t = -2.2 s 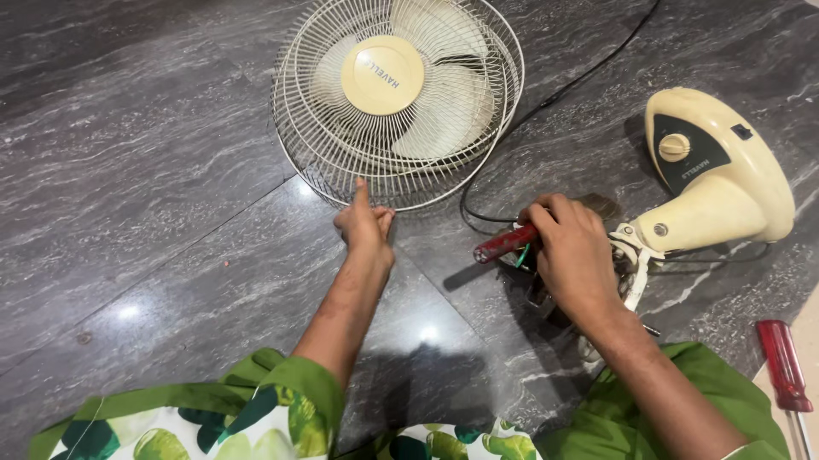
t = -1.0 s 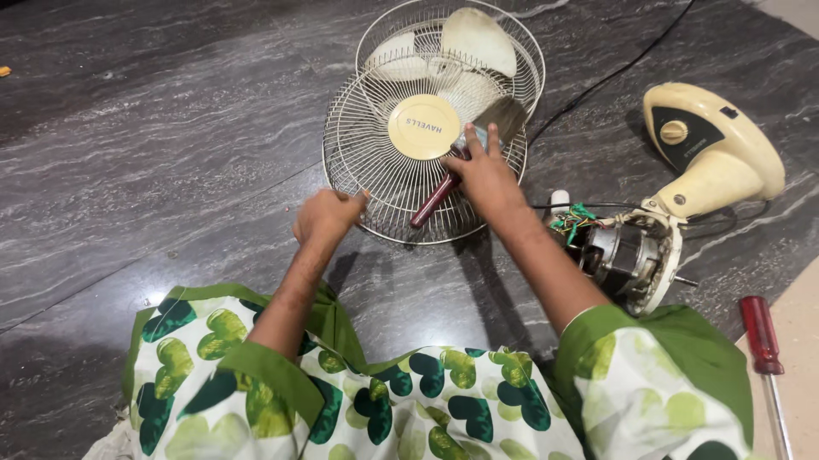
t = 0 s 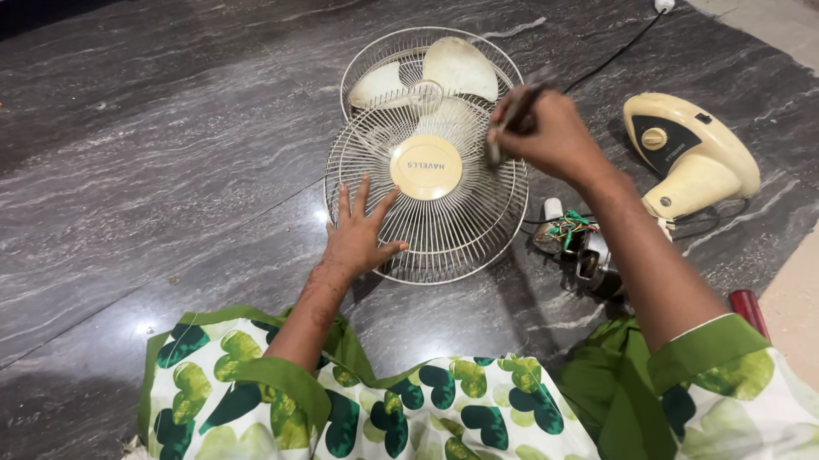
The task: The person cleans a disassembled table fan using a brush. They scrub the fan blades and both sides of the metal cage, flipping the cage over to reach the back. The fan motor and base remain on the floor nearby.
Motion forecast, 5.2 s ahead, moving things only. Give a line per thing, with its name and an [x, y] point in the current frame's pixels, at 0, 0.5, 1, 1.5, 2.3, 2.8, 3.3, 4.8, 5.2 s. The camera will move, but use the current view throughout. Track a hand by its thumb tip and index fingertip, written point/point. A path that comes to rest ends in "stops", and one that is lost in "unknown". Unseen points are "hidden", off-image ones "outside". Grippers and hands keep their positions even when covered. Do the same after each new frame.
front wire fan cage with cream Havells badge: [426, 172] [421, 169] [414, 172] [410, 175] [407, 176] [373, 178] [401, 186] [374, 164] [392, 175]
paintbrush with dark red handle: [512, 121] [503, 218] [461, 174] [526, 252] [525, 246] [446, 190] [472, 287] [548, 184] [487, 225]
left hand: [406, 247]/[395, 190] [419, 268]/[397, 182] [413, 274]/[384, 190] [408, 282]/[381, 196] [402, 286]/[377, 198] [320, 245]/[345, 159] [385, 304]/[380, 190] [371, 281]/[377, 195] [369, 286]/[388, 207]
right hand: [488, 135]/[497, 120] [484, 215]/[504, 216] [442, 179]/[465, 180] [520, 272]/[531, 268] [510, 233]/[506, 243] [414, 182]/[417, 193] [463, 278]/[451, 271] [523, 168]/[509, 186] [479, 205]/[465, 217]

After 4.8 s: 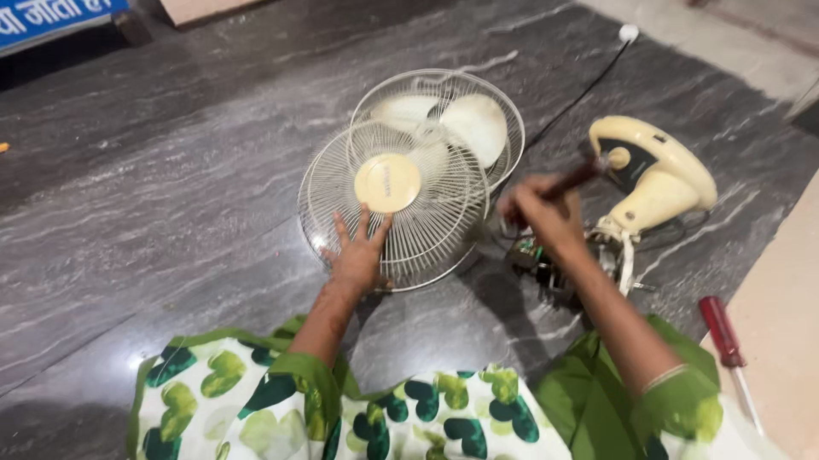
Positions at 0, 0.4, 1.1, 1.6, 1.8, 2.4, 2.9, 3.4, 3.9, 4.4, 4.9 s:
front wire fan cage with cream Havells badge: [389, 189] [405, 198] [397, 196] [392, 196] [399, 202] [400, 202] [401, 203] [393, 201] stops
paintbrush with dark red handle: [537, 198] [490, 236] [465, 192] [534, 225] [485, 152] [530, 255] [494, 238] [529, 186] [528, 289] [452, 195] [519, 256]
left hand: [390, 291]/[392, 216] [388, 296]/[402, 225] [446, 291]/[411, 211] [368, 288]/[392, 223] [354, 287]/[395, 230] [419, 283]/[394, 203] [428, 301]/[410, 222] [395, 299]/[400, 224] [387, 298]/[399, 225] [435, 283]/[389, 214] [454, 298]/[435, 228]
right hand: [516, 186]/[506, 201] [482, 219]/[470, 230] [459, 183]/[457, 194] [517, 219]/[518, 229] [470, 152]/[468, 164] [507, 249]/[506, 259] [486, 236]/[485, 248] [507, 176]/[504, 184] [517, 272]/[520, 286] [431, 188]/[447, 192] [504, 246]/[506, 255]

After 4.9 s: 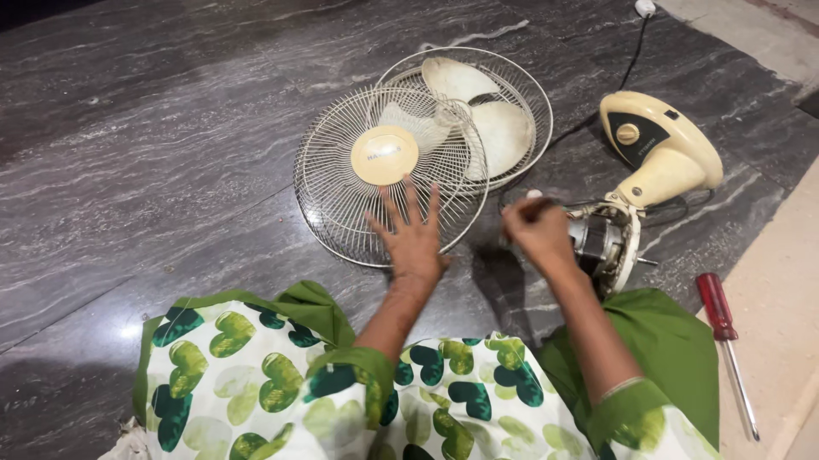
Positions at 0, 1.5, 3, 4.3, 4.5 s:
front wire fan cage with cream Havells badge: [386, 161] [407, 164] [422, 162] [422, 159] [429, 160]
paintbrush with dark red handle: [522, 220] [492, 203] [494, 161] [493, 257] [502, 250]
left hand: [450, 265]/[432, 189] [432, 255]/[394, 177] [437, 262]/[425, 179] [424, 264]/[419, 178] [424, 267]/[426, 182]
right hand: [507, 208]/[508, 218] [477, 195]/[470, 203] [478, 156]/[482, 163] [482, 256]/[484, 253] [493, 252]/[494, 254]

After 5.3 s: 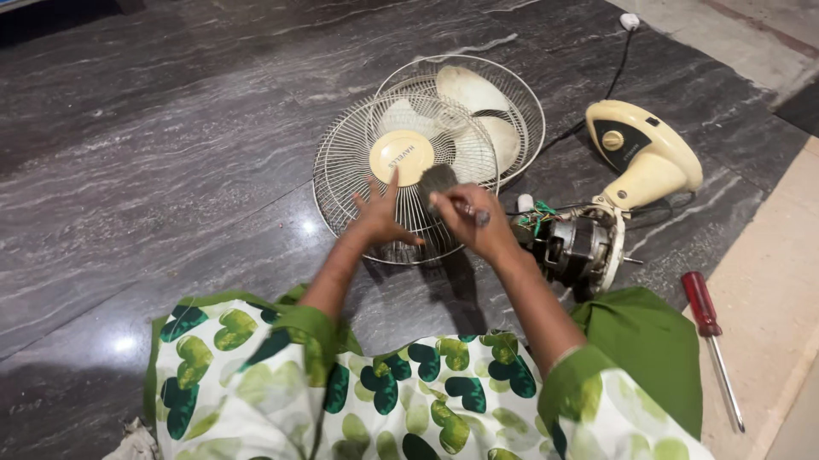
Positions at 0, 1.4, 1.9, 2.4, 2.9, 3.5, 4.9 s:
front wire fan cage with cream Havells badge: [403, 164] [418, 178] [409, 146] [408, 149] [399, 175] [400, 170] [406, 173]
paintbrush with dark red handle: [452, 201] [466, 275] [473, 139] [485, 276] [453, 151] [496, 261] [498, 194]
left hand: [416, 246]/[402, 166] [407, 261]/[398, 183] [412, 241]/[410, 161] [399, 232]/[412, 176] [369, 256]/[392, 205] [404, 264]/[411, 201] [373, 236]/[393, 186]
right hand: [431, 197]/[437, 204] [457, 279]/[456, 273] [457, 141]/[456, 138] [472, 280]/[476, 276] [433, 151]/[436, 156] [483, 266]/[480, 256] [479, 196]/[481, 201]

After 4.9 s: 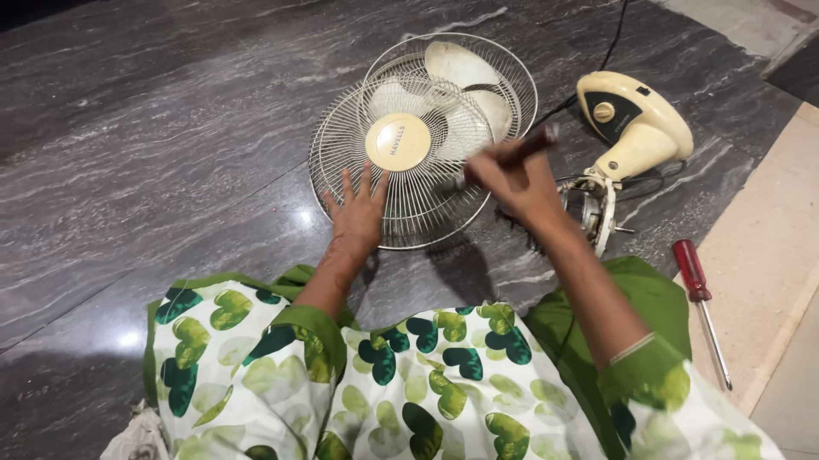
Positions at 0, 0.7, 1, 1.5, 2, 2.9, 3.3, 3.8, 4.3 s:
front wire fan cage with cream Havells badge: [399, 148] [399, 138] [393, 149] [395, 146] [390, 142] [388, 140] [376, 138] [362, 159] [366, 161]
paintbrush with dark red handle: [494, 162] [499, 255] [492, 167] [480, 231] [482, 131] [488, 250] [473, 242] [483, 187] [426, 155]
left hand: [368, 214]/[386, 162] [377, 198]/[403, 162] [356, 210]/[385, 173] [391, 232]/[394, 169] [367, 219]/[387, 167] [438, 230]/[452, 159] [398, 221]/[441, 176] [354, 247]/[412, 215] [364, 251]/[422, 228]
right hand: [475, 165]/[477, 170] [487, 265]/[489, 260] [466, 176]/[464, 182] [470, 242]/[469, 232] [459, 133]/[459, 138] [475, 261]/[477, 251] [462, 258]/[463, 249] [463, 188]/[469, 193] [409, 155]/[410, 150]

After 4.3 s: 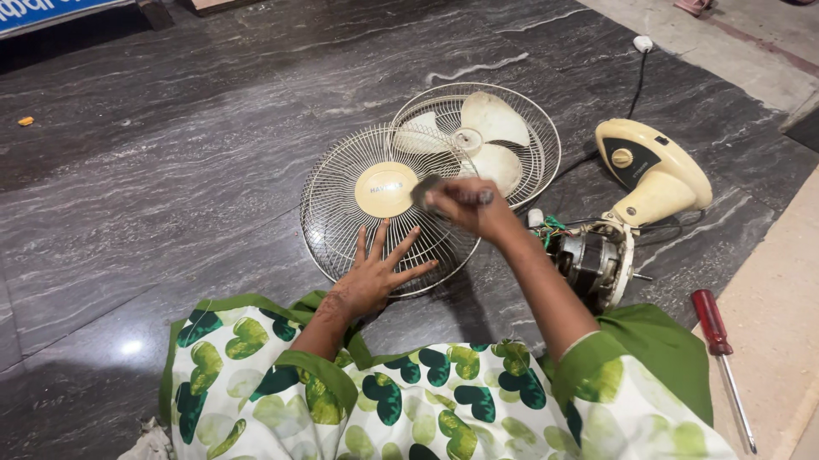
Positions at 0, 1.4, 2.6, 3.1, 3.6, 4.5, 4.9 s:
front wire fan cage with cream Havells badge: [388, 195] [385, 182] [424, 235] [421, 237] [422, 241] [428, 244] [431, 251]
paintbrush with dark red handle: [448, 195] [497, 259] [550, 224] [465, 170] [460, 178] [442, 203] [447, 200]
left hand: [380, 283]/[438, 264] [423, 269]/[419, 187] [368, 275]/[366, 284] [347, 270]/[312, 239] [343, 270]/[308, 231] [346, 271]/[311, 231] [347, 276]/[316, 231]
right hand: [431, 194]/[432, 190] [474, 263]/[479, 263] [528, 226]/[543, 228] [452, 145]/[445, 164] [436, 166]/[450, 182] [426, 180]/[421, 200] [426, 165]/[435, 190]

